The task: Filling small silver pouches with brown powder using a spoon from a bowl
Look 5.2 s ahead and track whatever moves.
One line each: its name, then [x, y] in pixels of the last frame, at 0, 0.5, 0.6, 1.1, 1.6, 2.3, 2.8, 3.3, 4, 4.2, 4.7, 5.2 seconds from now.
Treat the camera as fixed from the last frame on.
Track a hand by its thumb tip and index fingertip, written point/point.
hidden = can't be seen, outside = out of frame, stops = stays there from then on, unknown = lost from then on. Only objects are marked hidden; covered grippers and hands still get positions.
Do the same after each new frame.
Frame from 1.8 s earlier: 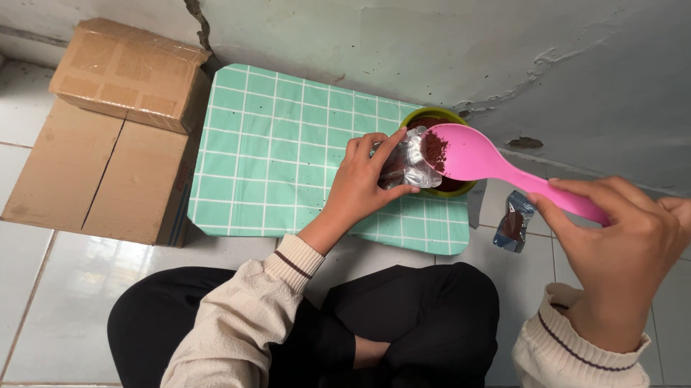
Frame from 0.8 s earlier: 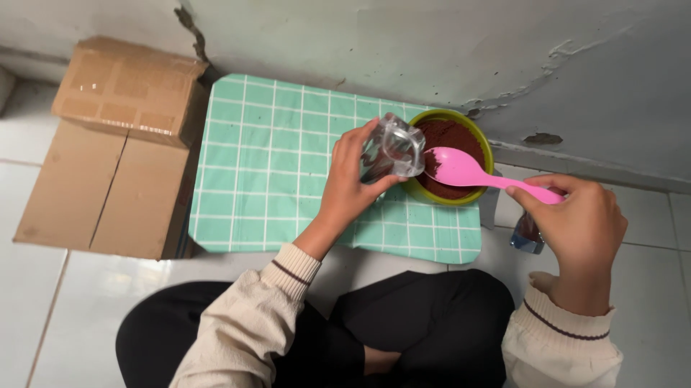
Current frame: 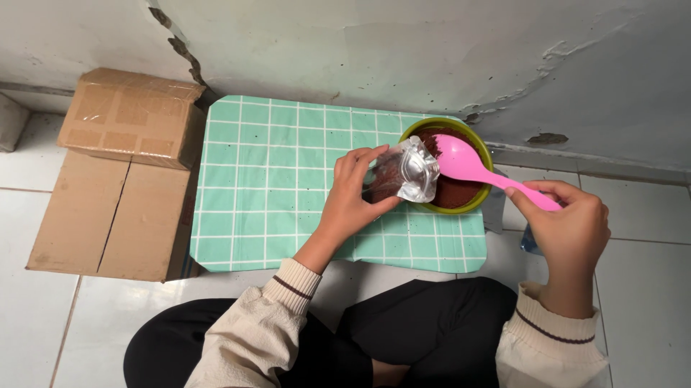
pink plastic spoon: [486, 175] [520, 173] [523, 175] [492, 179] [540, 160] [472, 165] [472, 168] [512, 179] [509, 179] [507, 181] [536, 179] [528, 189]
silver foil pouch: [403, 174] [394, 166] [394, 167] [396, 170] [388, 161] [384, 161] [391, 166] [398, 168] stops
left hand: [398, 201]/[387, 149] [388, 187]/[379, 143] [390, 187]/[380, 142] [397, 190]/[383, 142] [391, 185]/[371, 136] [386, 184]/[369, 134] [391, 191]/[377, 138] [400, 191]/[382, 140] stops
right hand: [511, 191]/[526, 188] [549, 197]/[572, 188] [552, 200]/[579, 191] [529, 183]/[544, 202] [575, 184]/[600, 178] [496, 178]/[512, 171] [496, 186]/[504, 181] [543, 203]/[562, 196] [549, 193]/[569, 204] [549, 197]/[567, 209] [568, 209]/[593, 207] [561, 214]/[583, 207]

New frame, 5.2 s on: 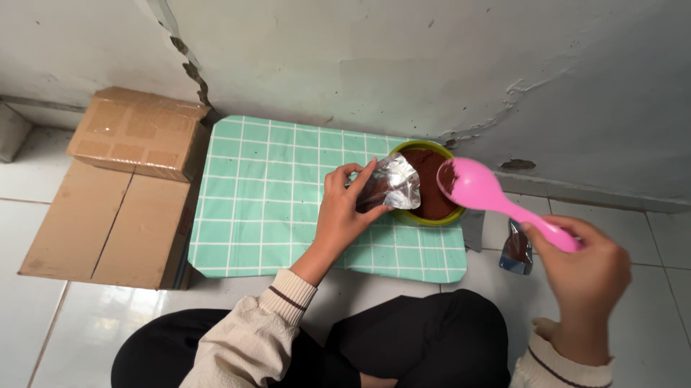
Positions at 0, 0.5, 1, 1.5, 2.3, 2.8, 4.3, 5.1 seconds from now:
pink plastic spoon: [501, 203] [463, 197] [455, 196] [458, 199] [483, 200] [493, 190] [503, 191] [451, 195]
left hand: [390, 207]/[375, 161] [382, 205]/[369, 161] [378, 205]/[368, 160] [382, 206]/[371, 159] [373, 215]/[366, 160] [379, 214]/[372, 160] [386, 209]/[366, 161] [377, 203]/[359, 157]
right hand: [529, 224]/[547, 217] [484, 212]/[497, 206] [473, 210]/[486, 207] [476, 214]/[488, 212] [504, 219]/[516, 216] [521, 207]/[540, 202] [530, 216]/[547, 208] [471, 204]/[484, 205]

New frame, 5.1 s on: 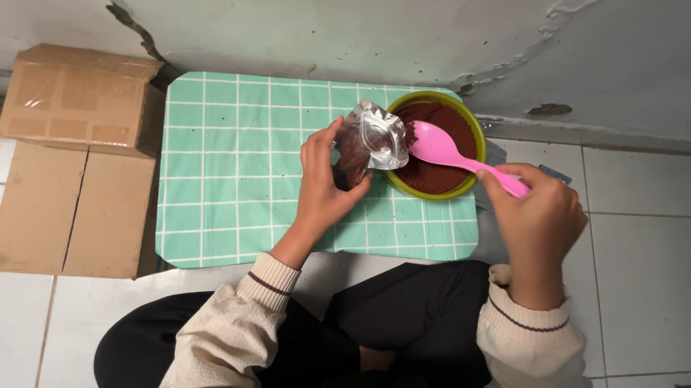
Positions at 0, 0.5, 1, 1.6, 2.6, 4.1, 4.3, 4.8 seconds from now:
pink plastic spoon: [460, 160] [464, 160] [484, 164] [507, 166] [511, 144] [476, 163] [480, 164] [483, 168]
silver foil pouch: [368, 142] [373, 143] [378, 142] [383, 151] [377, 143] [379, 147] stops
left hand: [368, 175]/[341, 119] [377, 180]/[344, 118] [365, 188]/[349, 120] [365, 192]/[360, 127] [365, 186]/[350, 121] [367, 189]/[352, 125] [365, 189]/[354, 127] [381, 189]/[353, 127]
right hand: [484, 171]/[502, 172] [489, 177]/[502, 178] [506, 188]/[523, 183] [540, 195]/[562, 192] [537, 160]/[563, 157] [497, 184]/[509, 183] [500, 186]/[513, 185] [505, 189]/[518, 187]

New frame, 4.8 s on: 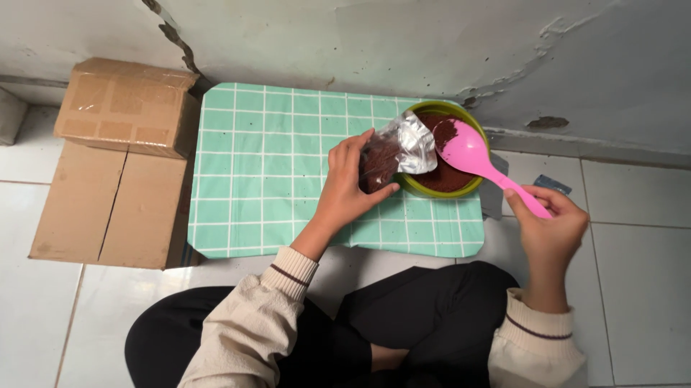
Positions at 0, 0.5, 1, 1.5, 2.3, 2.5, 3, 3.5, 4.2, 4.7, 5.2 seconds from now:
pink plastic spoon: [489, 170] [508, 167] [488, 170] [503, 169] [487, 192] [493, 188] [482, 161] [472, 154] [509, 152] [489, 150] [459, 126]
silver foil pouch: [395, 151] [396, 153] [396, 158] [401, 157] [385, 175] [383, 176] [375, 163] [378, 158] [381, 161] [387, 162] [388, 157]
left hand: [396, 187]/[372, 131] [396, 186]/[374, 134] [397, 184]/[379, 135] [393, 190]/[380, 134] [396, 200]/[369, 149] [395, 197]/[368, 148] [367, 187]/[369, 133] [371, 187]/[363, 129] [382, 185]/[373, 136] [390, 184]/[378, 135] [398, 183]/[371, 127]
right hand: [509, 189]/[521, 187] [535, 193]/[555, 190] [537, 179]/[541, 200] [540, 189]/[554, 192] [509, 213]/[521, 212] [513, 210]/[529, 208] [508, 164]/[519, 164] [496, 161]/[505, 156] [543, 164]/[554, 151] [529, 162]/[535, 135] [471, 119]/[501, 101]

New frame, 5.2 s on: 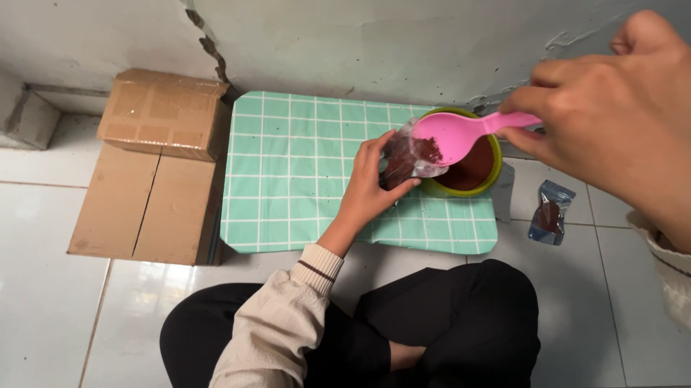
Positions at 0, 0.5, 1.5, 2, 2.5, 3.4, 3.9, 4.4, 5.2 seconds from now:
pink plastic spoon: [479, 126] [567, 120] [483, 149] [474, 164] [489, 172] [520, 159] [488, 158] [475, 159] [484, 161]
silver foil pouch: [408, 157] [407, 153] [409, 161] [397, 160] [397, 159] [408, 160] [405, 155] [405, 157] [392, 138]
left hand: [418, 182]/[393, 131] [400, 179]/[386, 129] [395, 197]/[391, 141] [381, 188]/[379, 135] [378, 188]/[377, 135] [387, 192]/[390, 137] [405, 185]/[386, 136] [414, 193]/[382, 137] [377, 175]/[365, 124]
right hand: [490, 119]/[517, 103] [611, 125]/[627, 103] [504, 161]/[515, 158] [488, 183]/[502, 179] [505, 194]/[520, 187] [553, 172]/[571, 158] [520, 156]/[539, 190] [527, 164]/[537, 218] [504, 167]/[518, 170]

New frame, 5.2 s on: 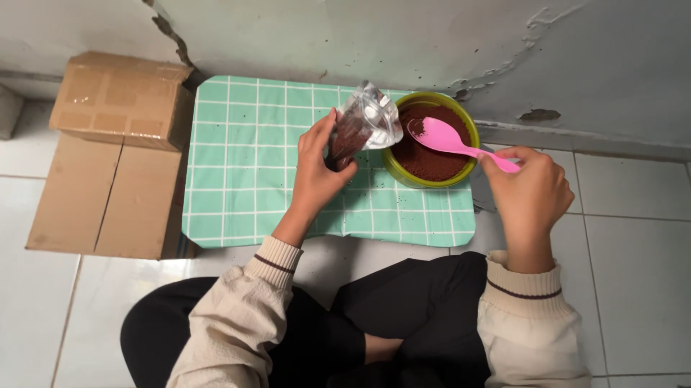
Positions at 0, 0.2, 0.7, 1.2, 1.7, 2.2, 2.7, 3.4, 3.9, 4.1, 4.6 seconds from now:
pink plastic spoon: [462, 149] [460, 143] [468, 156] [495, 158] [490, 162] [444, 157] [515, 140] [454, 145] [459, 159] [463, 166] [465, 167]
silver foil pouch: [364, 125] [369, 131] [379, 147] [381, 147] [380, 148] [378, 150] [371, 136] [368, 141] [374, 146] stops
left hand: [350, 163]/[334, 110] [352, 167]/[343, 112] [358, 180]/[358, 124] [368, 181]/[360, 127] [369, 180]/[360, 125] [369, 177]/[361, 129] [359, 167]/[346, 121] [360, 170]/[346, 118] [360, 173]/[352, 120] stops
right hand: [482, 155]/[497, 159] [476, 150]/[494, 153] [489, 171]/[501, 170] [519, 176]/[531, 174] [521, 179]/[538, 171] [457, 155]/[488, 171] [546, 155]/[573, 148] [476, 155]/[490, 157] [476, 180]/[493, 177] [475, 188]/[492, 184] [479, 192]/[495, 188]

